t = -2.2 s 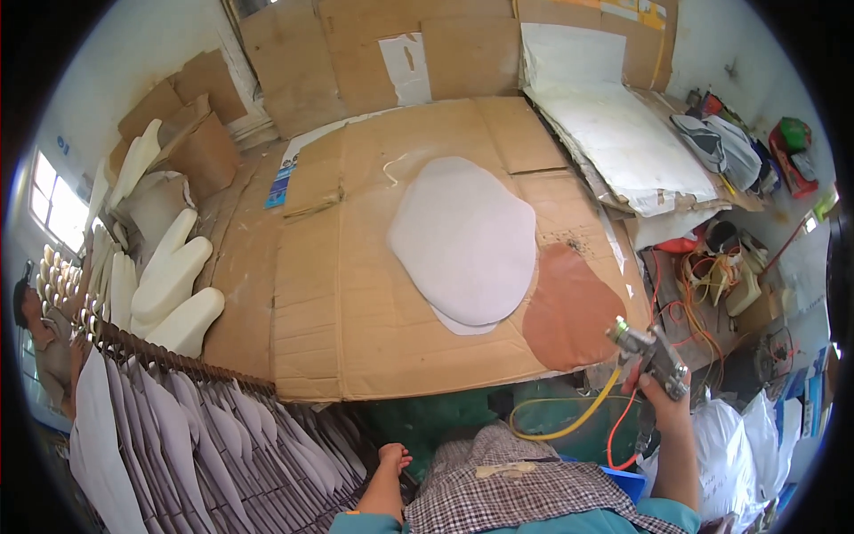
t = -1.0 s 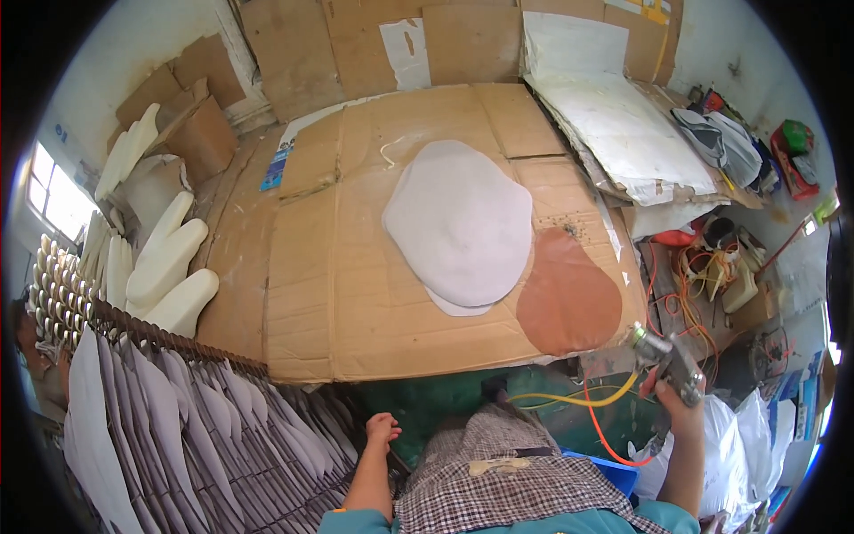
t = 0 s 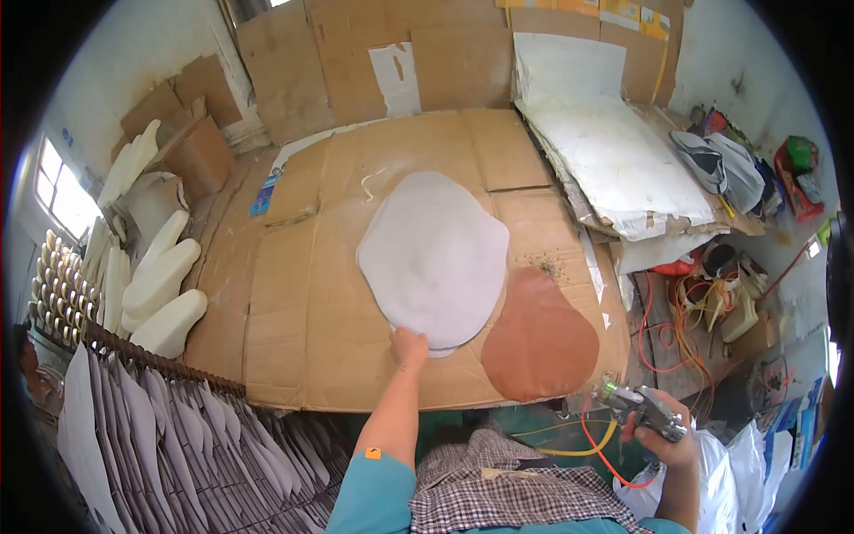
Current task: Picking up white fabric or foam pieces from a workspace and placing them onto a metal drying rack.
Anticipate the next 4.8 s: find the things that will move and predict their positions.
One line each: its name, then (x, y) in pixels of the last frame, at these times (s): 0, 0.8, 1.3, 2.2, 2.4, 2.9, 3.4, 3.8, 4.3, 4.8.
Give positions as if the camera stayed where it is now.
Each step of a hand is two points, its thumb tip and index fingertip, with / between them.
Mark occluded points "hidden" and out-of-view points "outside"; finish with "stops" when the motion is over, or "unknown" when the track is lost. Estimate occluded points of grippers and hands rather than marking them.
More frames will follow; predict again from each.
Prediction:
metal spray gun: (649, 409) (653, 391) (657, 375) (652, 440) (656, 425) (647, 455) (646, 387) (661, 417) (664, 421) (662, 443)
white-backed brown leather piece: (434, 259) (436, 257) (433, 254) (240, 408) (239, 419) (239, 425) (233, 424) (244, 424) (256, 423) (254, 427)
left hand: (420, 335)/(407, 333) (419, 325)/(415, 324) (429, 324)/(418, 316) (181, 394)/(190, 368) (180, 410)/(187, 386) (177, 415)/(181, 388) (173, 423)/(174, 396) (179, 415)/(176, 395) (183, 414)/(185, 392) (181, 414)/(185, 393)
right hand: (640, 430)/(640, 392) (642, 411)/(643, 374) (641, 401)/(645, 366) (635, 464)/(643, 420) (633, 458)/(644, 415) (633, 481)/(642, 437) (625, 416)/(636, 375) (639, 447)/(651, 404) (643, 449)/(654, 409) (640, 473)/(652, 432)

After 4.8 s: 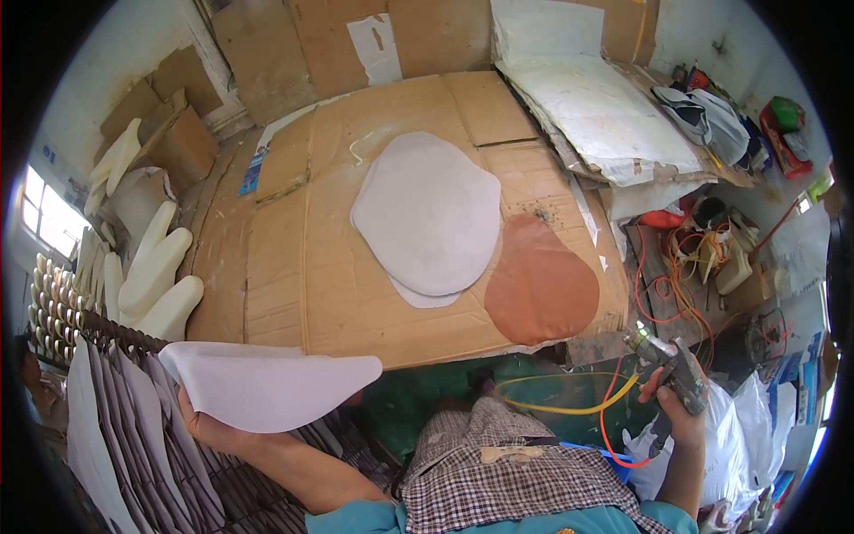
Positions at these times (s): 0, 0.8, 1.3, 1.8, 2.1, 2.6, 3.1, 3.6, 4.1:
metal spray gun: (675, 368) (676, 343) (588, 228) (528, 247) stops
white-backed brown leather piece: (263, 384) (264, 389) (295, 365) (280, 309) (103, 384) hidden hidden hidden hidden
left hand: (186, 384)/(189, 360) (195, 387)/(199, 362) (215, 349)/(220, 328) (131, 337)/(128, 302) unknown
right hand: (660, 396)/(665, 355) (659, 371)/(664, 331) (584, 245)/(585, 222) (402, 251)/(378, 278) (221, 133)/(195, 147) unknown

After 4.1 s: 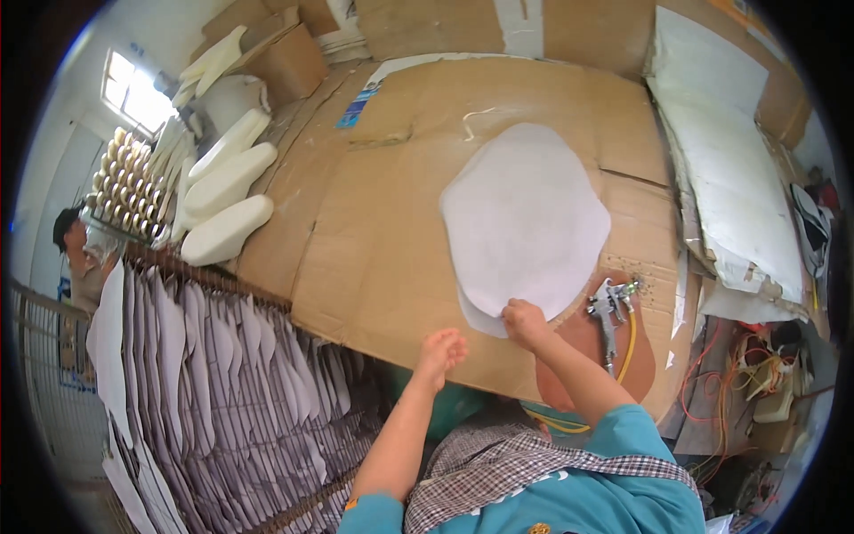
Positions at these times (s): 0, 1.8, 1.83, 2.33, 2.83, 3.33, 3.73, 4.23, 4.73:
white-backed brown leather piece: (526, 220) outside outside outside stops
left hand: (455, 334)/(454, 329) outside outside unknown
right hand: (508, 320)/(509, 321) (135, 485)/(136, 484) (144, 489)/(145, 488) (178, 499)/(179, 496) (208, 512)/(204, 491) unknown

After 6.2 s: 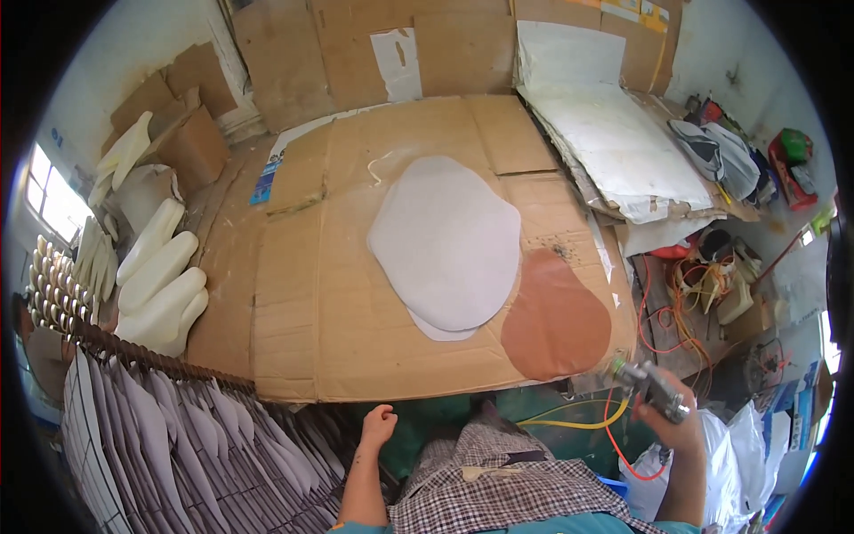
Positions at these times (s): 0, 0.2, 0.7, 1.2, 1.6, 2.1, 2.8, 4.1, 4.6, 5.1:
metal spray gun: (655, 388) (656, 372) (651, 387) (658, 360) (666, 363) (666, 347) (673, 325) (687, 356) (681, 403) (686, 379)
white-backed brown leather piece: (446, 243) (446, 243) (446, 243) (446, 243) (452, 241) (454, 239) (448, 239) (319, 410) (300, 420) (301, 420)
left hand: (393, 416)/(390, 410) (397, 415)/(394, 408) (398, 392)/(396, 385) (415, 325)/(412, 320) (420, 318)/(410, 313) (425, 315)/(422, 318) (438, 312)/(428, 310) (253, 394)/(249, 374) (278, 438)/(272, 418) (296, 419)/(289, 399)
right hand: (642, 405)/(645, 366) (640, 399)/(645, 361) (639, 411)/(638, 373) (652, 383)/(649, 346) (655, 387)/(652, 353) (659, 372)/(653, 338) (662, 353)/(661, 322) (675, 378)/(672, 368) (671, 423)/(671, 385) (670, 402)/(675, 366)

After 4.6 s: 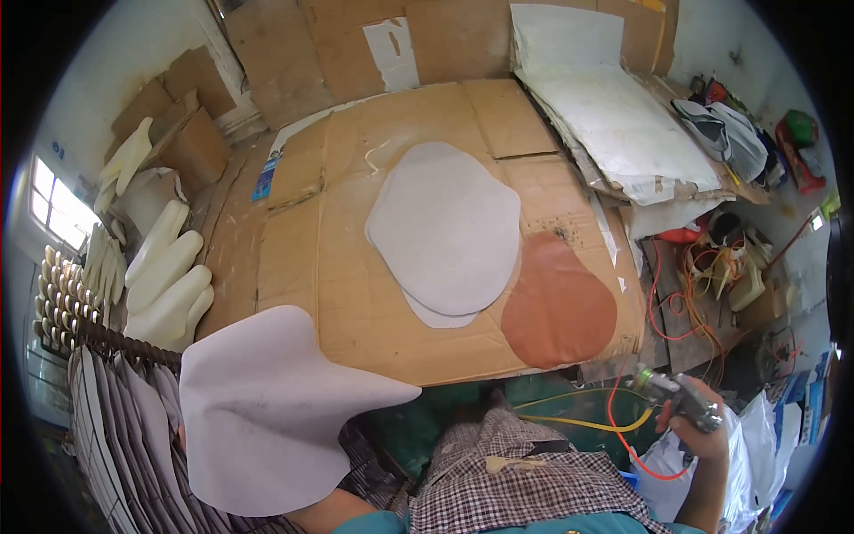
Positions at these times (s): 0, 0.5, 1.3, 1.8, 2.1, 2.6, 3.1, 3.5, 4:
metal spray gun: (683, 396) (690, 370) (676, 343) (688, 367) (681, 324) (669, 291) (559, 259) (559, 259) hidden
white-backed brown leather piece: (278, 407) (277, 406) (283, 408) (278, 405) (289, 403) (301, 401) (256, 302) (166, 268) hidden
left hand: (268, 427)/(264, 408) (285, 408)/(279, 389) (270, 373)/(267, 357) (252, 364)/(250, 349) (256, 363)/(252, 349) (228, 288)/(225, 281) (123, 282)/(135, 247) unknown
right hand: (674, 418)/(676, 375) (674, 394)/(680, 354) (658, 374)/(663, 337) (671, 392)/(675, 351) (664, 355)/(666, 317) (652, 316)/(652, 291) (442, 300)/(427, 320) (331, 159)/(316, 159) unknown

